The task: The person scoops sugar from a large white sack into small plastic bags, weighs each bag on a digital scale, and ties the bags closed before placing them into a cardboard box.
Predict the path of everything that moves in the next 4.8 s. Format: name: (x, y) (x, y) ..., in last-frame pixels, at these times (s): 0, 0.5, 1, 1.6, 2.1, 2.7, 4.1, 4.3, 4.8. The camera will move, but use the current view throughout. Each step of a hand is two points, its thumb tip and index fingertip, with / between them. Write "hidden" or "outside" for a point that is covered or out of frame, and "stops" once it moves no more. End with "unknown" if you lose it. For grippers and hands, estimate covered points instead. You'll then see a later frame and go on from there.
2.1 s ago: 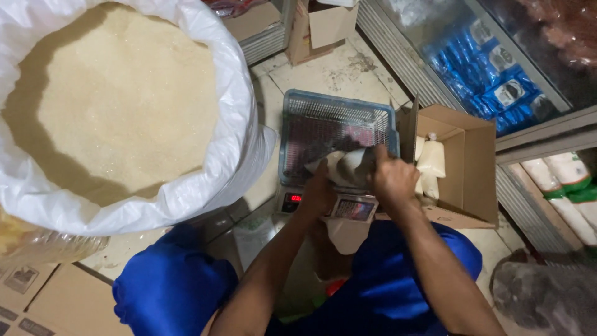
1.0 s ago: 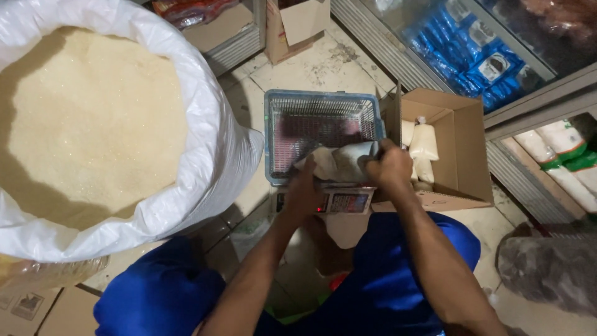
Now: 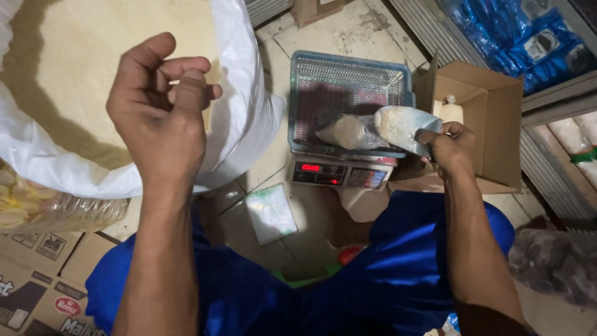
metal scoop: (407, 129) (399, 133) (374, 121) (392, 130) (400, 131) (402, 128) hidden (404, 97) (374, 127)
left hand: (190, 74)/(173, 42) (285, 106)/(291, 86) (343, 159)/(342, 124) (332, 117)/(342, 83) (205, 64)/(187, 29) (184, 61)/(162, 29) (8, 51)/outside (28, 49)/outside (50, 48)/(4, 23)
right hand: (418, 135)/(440, 136) (412, 135)/(426, 131) (385, 126)/(397, 117) (407, 132)/(415, 125) (413, 136)/(434, 136) (413, 136)/(432, 132) unknown

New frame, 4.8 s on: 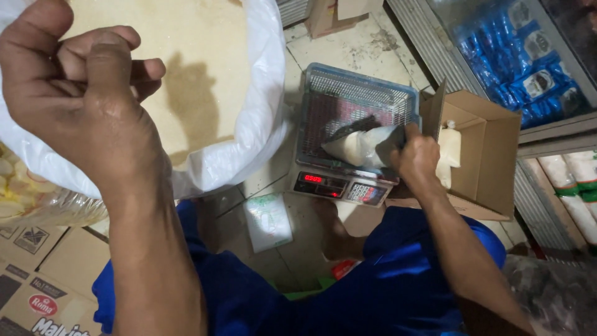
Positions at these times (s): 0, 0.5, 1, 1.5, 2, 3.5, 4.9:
metal scoop: (382, 146) (403, 150) (413, 149) (396, 90) (170, 55) (170, 75) (170, 75)
small plastic bag of sugar: (351, 147) (351, 147) (351, 147) (351, 147) (351, 147) (363, 146) (360, 141)
left hand: (106, 47)/(65, 17) (124, 35)/(95, 8) (134, 38)/(107, 13) (89, 25)/(56, 6) outside (365, 137)/(358, 129) (355, 128)/(343, 115)
right hand: (396, 151)/(408, 131) (418, 153)/(426, 147) (425, 155)/(444, 151) (414, 96)/(435, 89) (179, 21)/(165, 18) (372, 142)/(372, 130) (366, 135)/(360, 124)

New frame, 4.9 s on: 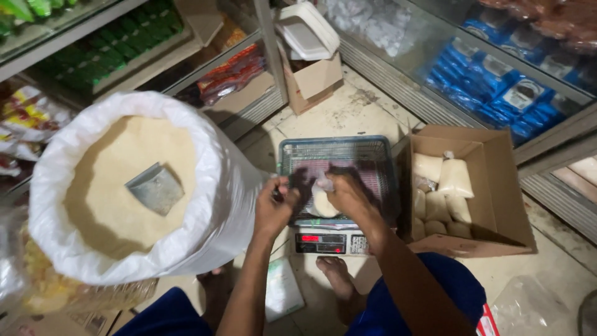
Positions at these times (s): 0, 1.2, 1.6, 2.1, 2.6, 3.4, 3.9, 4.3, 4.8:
small plastic bag of sugar: (324, 199) (243, 215) (215, 216) (163, 213) (171, 215) (156, 221) (136, 181) (141, 191) (142, 207)
left hand: (300, 191)/(293, 182) (236, 177)/(257, 201) (149, 176)/(199, 188) (89, 182)/(119, 218) (88, 180)/(119, 220) (104, 196)/(146, 202) (164, 181)/(165, 191) (170, 184)/(172, 195) (164, 189)/(173, 202)
right hand: (327, 193)/(322, 183) (262, 187)/(256, 165) (260, 204)/(244, 205) (232, 207)/(219, 187) (229, 226)/(221, 197) (210, 216)/(210, 199) (122, 208)/(93, 147) (132, 171)/(154, 172) (174, 201)/(181, 198)

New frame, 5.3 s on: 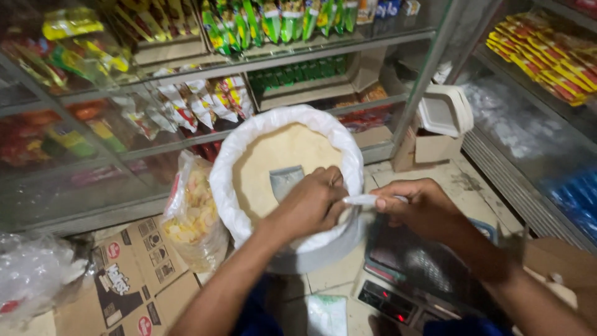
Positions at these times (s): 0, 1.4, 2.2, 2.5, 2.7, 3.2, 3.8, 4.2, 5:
left hand: (347, 205)/(341, 205) (340, 182)/(345, 180) (334, 180)/(346, 173) (340, 179)/(348, 176) (342, 183)/(344, 174) (334, 185)/(334, 175) (342, 187)/(335, 175) (342, 194)/(329, 181) (345, 185)/(337, 174)
right hand: (379, 205)/(373, 201) (354, 183)/(348, 183) (350, 182)/(337, 162) (352, 185)/(345, 165) (353, 188)/(356, 174) (348, 186)/(345, 176) (354, 186)/(355, 183) (360, 186)/(364, 187) (362, 194)/(356, 182)

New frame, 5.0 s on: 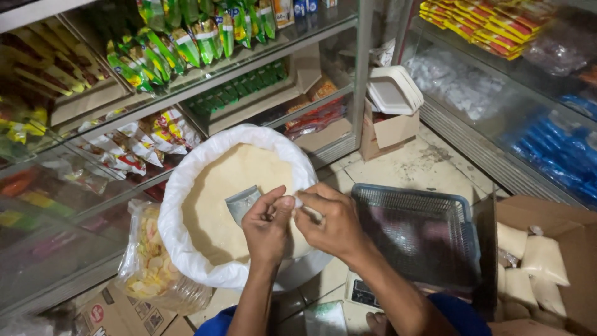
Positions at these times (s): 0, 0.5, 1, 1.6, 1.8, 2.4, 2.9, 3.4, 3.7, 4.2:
small plastic bag of sugar: (297, 233) (298, 238) (292, 237) (300, 227) (302, 221) (343, 244) (472, 230) (537, 272) (505, 254) (507, 261)
left hand: (289, 198)/(281, 188) (281, 194)/(294, 188) (279, 205)/(288, 217) (319, 240)/(300, 203) (318, 237)/(290, 198) (321, 211)/(329, 206) (466, 231)/(454, 204) (555, 288)/(541, 289) (528, 332)/(505, 328) (512, 290)/(487, 285)
right hand: (302, 207)/(293, 197) (292, 199)/(287, 201) (279, 189)/(276, 195) (295, 180)/(289, 180) (303, 186)/(302, 172) (349, 218)/(346, 200) (485, 201)/(484, 199) (559, 262)/(554, 273) (507, 272)/(516, 269) (497, 285)/(501, 277)

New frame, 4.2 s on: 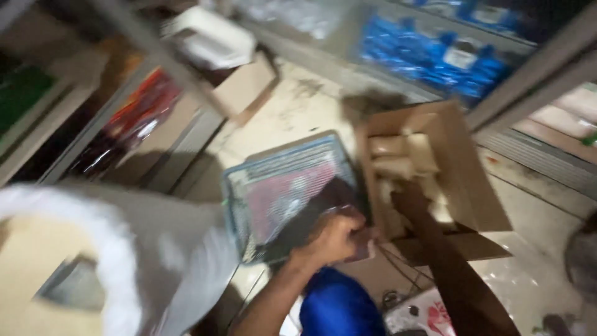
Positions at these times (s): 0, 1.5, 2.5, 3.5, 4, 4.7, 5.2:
large white sack of sugar: (89, 266) (34, 296) (88, 274) (71, 288) (69, 291) (74, 290) (104, 277)
left hand: (374, 234)/(355, 238) outside outside outside outside outside outside
right hand: (392, 195)/(394, 186) (112, 278)/(140, 215) (3, 195)/(41, 180) (23, 197)/(57, 200) (58, 202)/(77, 192) (163, 188)/(173, 179) (193, 200)/(193, 201)

